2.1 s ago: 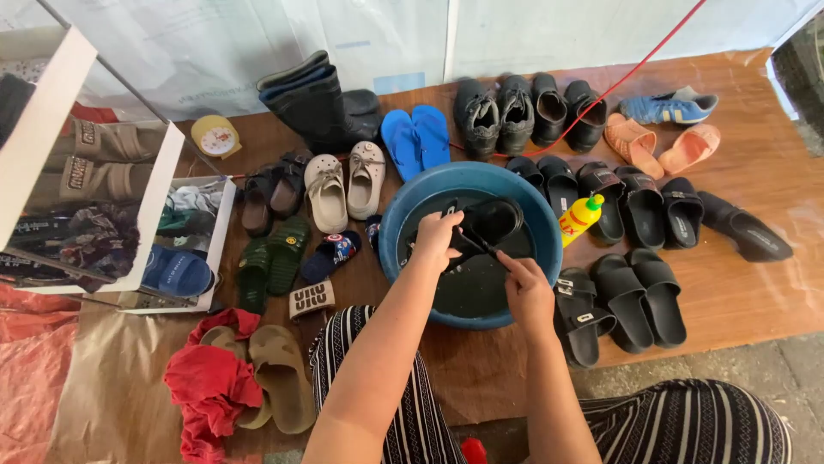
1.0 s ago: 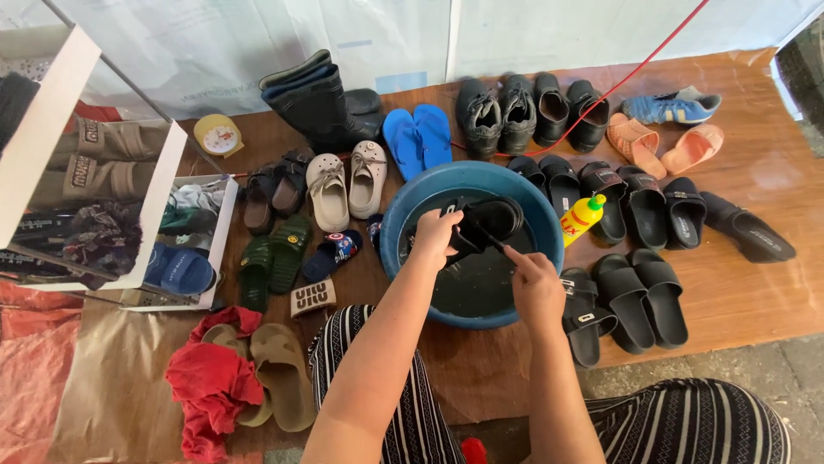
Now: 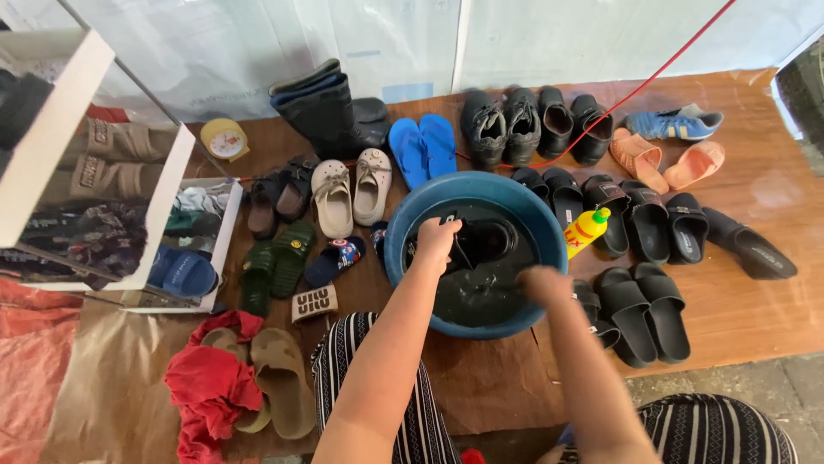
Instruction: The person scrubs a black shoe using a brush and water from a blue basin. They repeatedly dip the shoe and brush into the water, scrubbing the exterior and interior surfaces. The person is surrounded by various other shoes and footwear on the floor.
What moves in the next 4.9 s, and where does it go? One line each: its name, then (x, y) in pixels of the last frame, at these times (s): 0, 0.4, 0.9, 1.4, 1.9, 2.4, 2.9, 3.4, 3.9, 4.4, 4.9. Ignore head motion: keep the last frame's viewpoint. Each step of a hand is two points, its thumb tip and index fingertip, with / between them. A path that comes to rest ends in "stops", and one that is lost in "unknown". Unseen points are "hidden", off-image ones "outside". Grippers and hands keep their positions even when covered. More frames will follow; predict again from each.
black buckled slide sandal: (467, 244) (474, 241) (488, 248) (478, 241) (470, 230) (486, 219) (486, 221) (484, 230) (465, 243) (478, 243) (488, 243)
thin black scrubbing brush: (510, 285) (582, 222) (514, 229) (554, 233) (535, 229) (556, 208) (548, 198) (597, 218) (526, 268) (542, 227) (522, 222)
left hand: (460, 220)/(440, 222) (464, 219)/(444, 229) (485, 224)/(472, 226) (471, 216)/(461, 217) (461, 209)/(447, 210) (476, 205)/(480, 207) (475, 205)/(462, 211) (477, 217)/(473, 224) (466, 227)/(449, 221) (468, 218)/(453, 210) (477, 217)/(466, 211)
right hand: (529, 275)/(525, 268) (640, 220)/(605, 213) (534, 230)/(521, 230) (603, 239)/(583, 231) (591, 223)/(562, 227) (619, 210)/(579, 201) (594, 183)/(573, 191) (643, 222)/(628, 230) (562, 267)/(552, 271) (592, 225)/(569, 225) (552, 218)/(542, 221)

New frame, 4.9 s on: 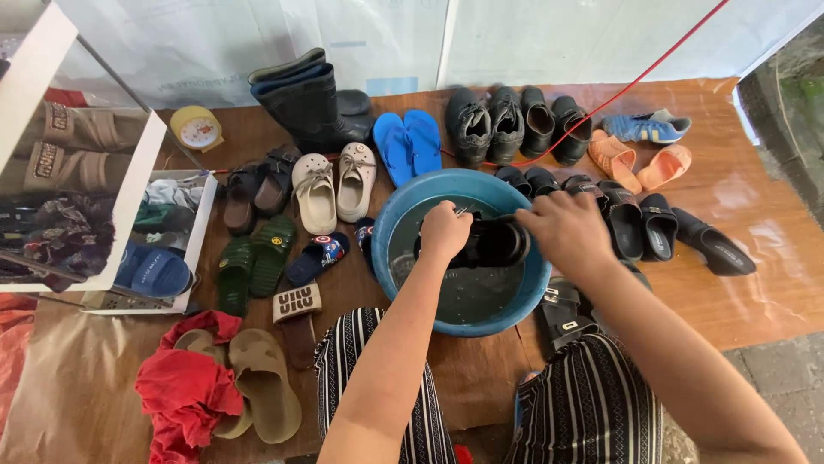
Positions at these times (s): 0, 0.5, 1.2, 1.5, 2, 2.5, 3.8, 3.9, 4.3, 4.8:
black buckled slide sandal: (474, 242) (461, 239) (472, 237) (463, 238) (469, 229) (459, 230) (468, 242) (461, 243) (420, 230) (415, 232)
thin black scrubbing brush: (509, 222) (517, 240) (534, 235) (518, 242) (510, 225) (549, 170) (460, 187) (457, 189) (520, 225) (463, 267)
left hand: (463, 216)/(451, 209) (457, 214)/(445, 207) (463, 209)/(443, 205) (461, 212)/(443, 206) (456, 208)/(439, 204) (448, 210)/(430, 207) (467, 232)/(459, 199) (462, 232)/(455, 208) (414, 215)/(398, 200) (402, 209)/(381, 197)
right hand: (538, 218)/(529, 221) (553, 239)/(540, 241) (570, 232)/(562, 239) (557, 234)/(541, 241) (545, 224)/(526, 222) (575, 201)/(573, 181) (477, 225)/(481, 202) (473, 229)/(477, 204) (524, 243)/(535, 234) (468, 288)/(469, 278)

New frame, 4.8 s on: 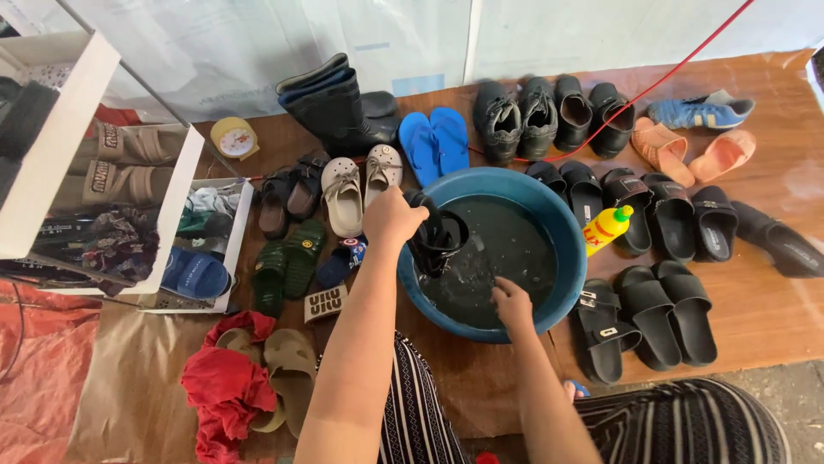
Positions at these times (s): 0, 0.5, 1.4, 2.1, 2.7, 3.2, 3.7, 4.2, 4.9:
black buckled slide sandal: (434, 235) (437, 229) (450, 217) (452, 211) (441, 217) (444, 214) (431, 224) (431, 228) (440, 229)
thin black scrubbing brush: (489, 268) (459, 243) (443, 224) (498, 243) (459, 254) (484, 248) (485, 294) (494, 234) (461, 230)
left hand: (419, 212)/(399, 199) (421, 212)/(399, 201) (433, 209)/(414, 209) (431, 201)/(410, 202) (415, 198)/(395, 196) (421, 197)/(394, 194) (411, 203)/(391, 199) (413, 204)/(393, 198) (423, 208)/(401, 200)
right hand: (495, 290)/(496, 280) (467, 278)/(467, 252) (434, 270)/(442, 237) (496, 263)/(509, 242) (458, 276)/(460, 251) (481, 275)/(492, 253) (493, 301)/(492, 294) (519, 266)/(512, 252) (478, 268)/(460, 258)

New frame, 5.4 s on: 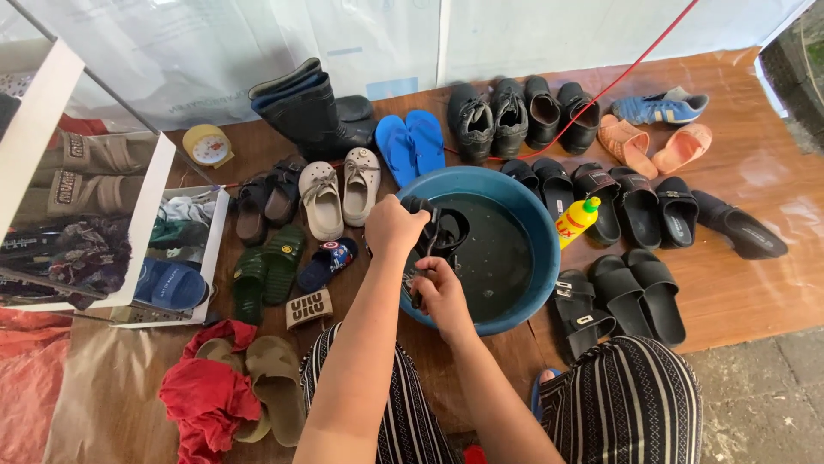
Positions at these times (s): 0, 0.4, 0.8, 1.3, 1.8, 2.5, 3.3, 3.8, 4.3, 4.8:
black buckled slide sandal: (435, 227) (435, 224) (434, 216) (439, 218) (439, 216) (434, 219) (409, 212) (418, 212) (421, 212) (424, 203)
thin black scrubbing brush: (429, 247) (435, 250) (428, 253) (431, 257) (419, 249) (444, 245) (450, 267) (444, 249) (443, 250) (438, 254)
left hand: (420, 212)/(396, 206) (420, 212)/(397, 208) (416, 208)/(393, 199) (425, 211)/(404, 201) (422, 205)/(400, 203) (418, 206)/(395, 202) (388, 200)/(373, 199) (394, 200)/(379, 202) (401, 199)/(384, 201) (406, 196)/(384, 193)
right hand: (418, 280)/(418, 266) (422, 275)/(422, 262) (419, 276)/(419, 262) (426, 272)/(426, 256) (406, 289)/(405, 269) (429, 277)/(426, 255) (446, 279)/(459, 258) (432, 280)/(445, 252) (432, 274)/(448, 244) (426, 274)/(432, 257)

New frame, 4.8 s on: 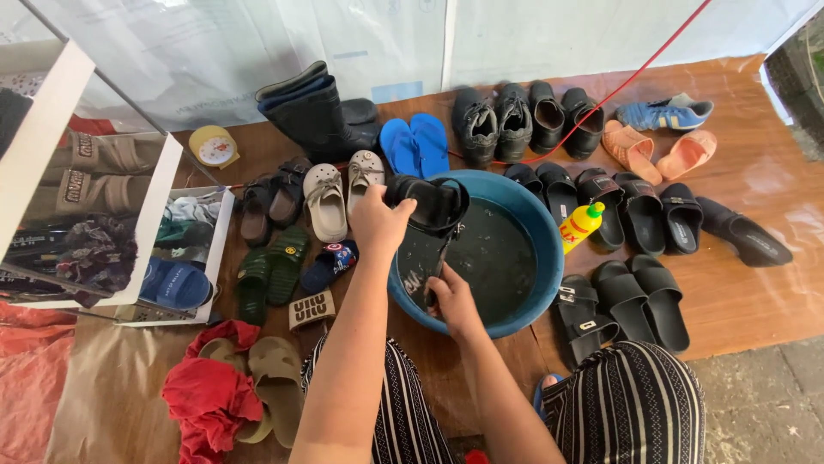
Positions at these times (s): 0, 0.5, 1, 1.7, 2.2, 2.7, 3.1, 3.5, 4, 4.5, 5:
black buckled slide sandal: (429, 206) (441, 221) (436, 216) (432, 213) (421, 207) (420, 202) (427, 208) (400, 208) (405, 216) (431, 228) (428, 221)
thin black scrubbing brush: (442, 258) (450, 269) (452, 265) (441, 259) (434, 258) (434, 262) (440, 262) (465, 290) (447, 267) (419, 251) (431, 260)
left hand: (411, 199)/(389, 196) (427, 210)/(406, 203) (415, 203)/(397, 198) (414, 204)/(396, 199) (395, 194)/(375, 191) (398, 194)/(376, 191) (407, 197)/(387, 193) (381, 196)/(360, 191) (386, 196)/(363, 192) (411, 214)/(393, 204) (412, 215)/(396, 205)
right hand: (429, 277)/(436, 260) (446, 275)/(440, 271) (444, 276)/(449, 261) (430, 276)/(437, 252) (427, 287)/(436, 258) (426, 288)/(421, 281) (430, 282)/(429, 265) (466, 282)/(459, 285) (438, 274)/(439, 260) (408, 290)/(405, 274) (424, 284)/(419, 271)

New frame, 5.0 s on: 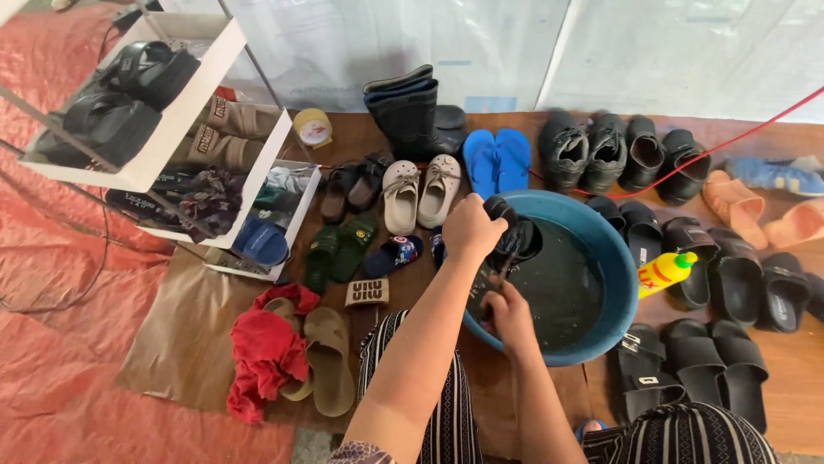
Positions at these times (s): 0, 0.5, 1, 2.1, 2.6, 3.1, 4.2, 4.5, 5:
black buckled slide sandal: (511, 233) (513, 256) (540, 260) (587, 262) (627, 261) (638, 258) (601, 247) (590, 243) (588, 240)
thin black scrubbing brush: (501, 273) (554, 233) (518, 199) (511, 219) (516, 267) (509, 273) (585, 272) (586, 270) (585, 257)
left hand: (497, 225)/(482, 212) (517, 246)/(524, 224) (538, 252)/(557, 186) (538, 225)/(519, 220) (513, 292)/(511, 278) (516, 283)/(509, 282) (578, 290)/(579, 282) (576, 287)/(583, 282) (577, 282)/(584, 278)
right hand: (490, 295)/(486, 281) (549, 253)/(555, 229) (550, 226)/(552, 197) (611, 236)/(633, 223) (673, 241)/(716, 220) (686, 239)/(711, 213) (641, 231)/(644, 218) (643, 225)/(642, 217) (637, 224)/(634, 215)

